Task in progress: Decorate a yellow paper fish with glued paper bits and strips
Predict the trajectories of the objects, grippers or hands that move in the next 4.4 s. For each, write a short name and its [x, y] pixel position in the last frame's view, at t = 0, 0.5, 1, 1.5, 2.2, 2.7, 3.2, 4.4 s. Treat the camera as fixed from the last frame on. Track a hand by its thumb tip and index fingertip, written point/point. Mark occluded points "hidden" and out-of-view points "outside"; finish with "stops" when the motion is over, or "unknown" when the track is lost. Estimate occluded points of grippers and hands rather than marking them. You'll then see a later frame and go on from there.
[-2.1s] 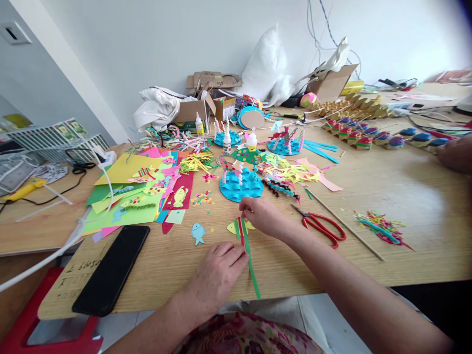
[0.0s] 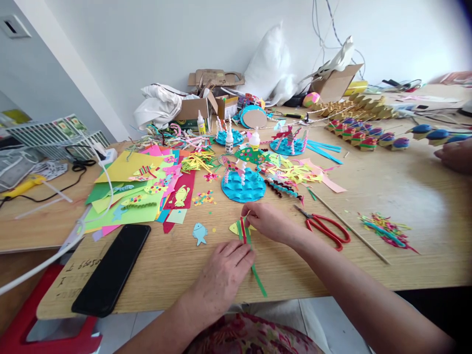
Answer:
left hand: [249, 266]/[256, 255] [246, 267]/[257, 255] [244, 265]/[256, 254] [240, 259]/[250, 247] [249, 263]/[257, 254] [232, 255]/[250, 247] [231, 222]/[244, 219] [220, 227]/[234, 225]
right hand: [252, 218]/[241, 219] [251, 217]/[241, 219] [247, 218]/[236, 218] [244, 213]/[234, 213] [250, 216]/[241, 218] [263, 215]/[255, 216] [270, 293]/[257, 278] [271, 270]/[251, 260]

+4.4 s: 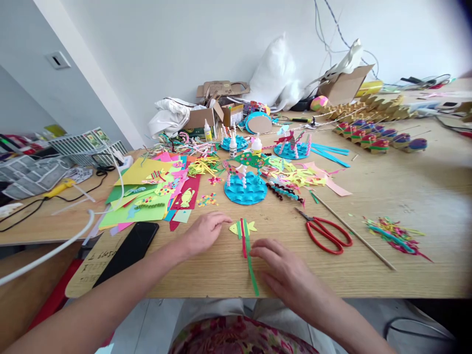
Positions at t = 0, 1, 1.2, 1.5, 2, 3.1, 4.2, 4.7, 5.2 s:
long green paper strip: [249, 261] [247, 259] [247, 257] [248, 257] [250, 259] [249, 260] [259, 254] [280, 239] [273, 249]
left hand: [220, 226]/[233, 224] [234, 239]/[244, 233] [235, 242]/[245, 235] [236, 244]/[247, 238] [236, 237]/[247, 235] [235, 236]/[248, 236] [237, 242]/[247, 239] [238, 242]/[246, 239] [222, 224]/[236, 219]
right hand: [266, 267]/[247, 256] [250, 283]/[243, 280] [248, 278]/[242, 280] [259, 284]/[244, 282] [253, 292]/[242, 289] [260, 282]/[248, 279] [272, 258]/[263, 259] [292, 241]/[288, 240] [279, 255]/[267, 248]

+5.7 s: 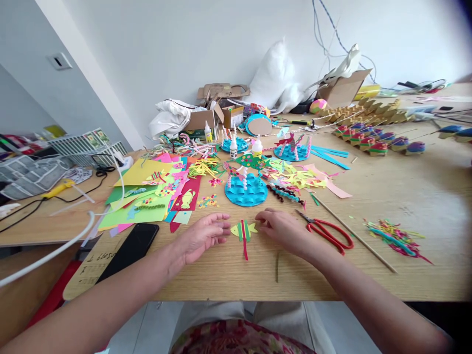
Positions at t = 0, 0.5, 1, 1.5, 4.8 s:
yellow paper fish with green-red-green stripes: [243, 230] [243, 230] [242, 226] [239, 223] [166, 162]
left hand: [227, 230]/[230, 218] [229, 230]/[233, 219] [228, 222]/[233, 214] [229, 220]/[227, 220] [152, 168]/[152, 170]
right hand: [263, 226]/[256, 224] [259, 226]/[255, 227] [260, 220]/[258, 227] [255, 219]/[257, 223] unknown

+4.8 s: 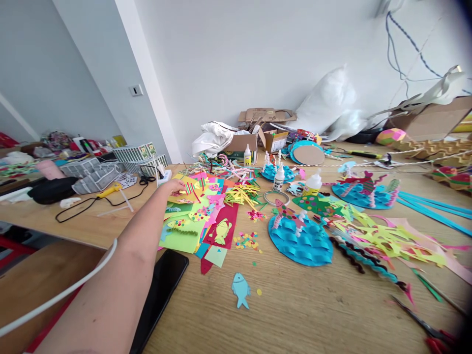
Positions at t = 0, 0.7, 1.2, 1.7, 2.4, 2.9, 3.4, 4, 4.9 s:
yellow paper fish with many red and green stripes: [187, 189] [197, 173] [278, 235] [310, 317] [326, 336] [313, 322] [313, 322] [312, 321] [315, 306]
left hand: [188, 186]/[187, 187] [195, 171]/[193, 167] [287, 241]/[281, 234] [328, 328]/[322, 311] [354, 346]/[354, 342] [243, 187]/[242, 195] [242, 182]/[242, 177] [302, 297]/[307, 302] [308, 288]/[302, 278]

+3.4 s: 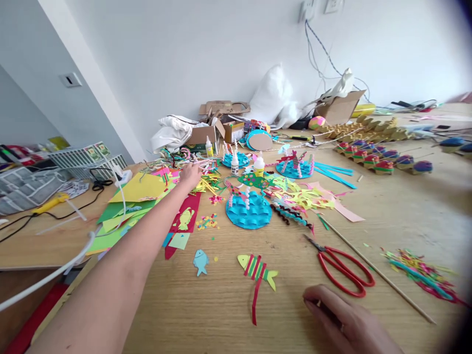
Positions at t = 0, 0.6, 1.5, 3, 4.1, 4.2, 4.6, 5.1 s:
yellow paper fish with many red and green stripes: [256, 268] [255, 268] [253, 255] [258, 245] [237, 243] [237, 243] [239, 242] [255, 256]
red-handled scissors: [338, 265] [338, 265] [338, 265] [338, 265] [335, 267] [335, 272] [351, 306] [291, 271]
left hand: [202, 172]/[202, 167] [244, 251]/[249, 254] [243, 242]/[242, 237] [247, 252]/[259, 247] [242, 242]/[238, 232] [242, 243]/[237, 233] [245, 243]/[240, 235] [265, 256]/[261, 246]

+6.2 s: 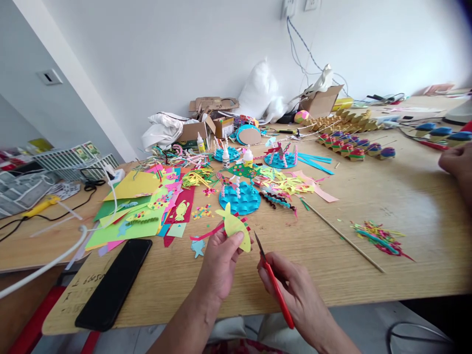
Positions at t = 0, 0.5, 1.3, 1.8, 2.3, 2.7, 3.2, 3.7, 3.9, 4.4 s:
yellow paper fish with many red and green stripes: [236, 229] [238, 232] [242, 233] [242, 234] [241, 235] [241, 236] [243, 240] stops
left hand: [247, 232]/[246, 231] [249, 235]/[246, 231] [255, 237]/[250, 234] [254, 237]/[252, 234] [254, 238]/[251, 233] [252, 239]/[250, 231] [254, 244]/[253, 239] [257, 245]/[256, 236] [256, 244]/[255, 240] [252, 244]/[251, 242]

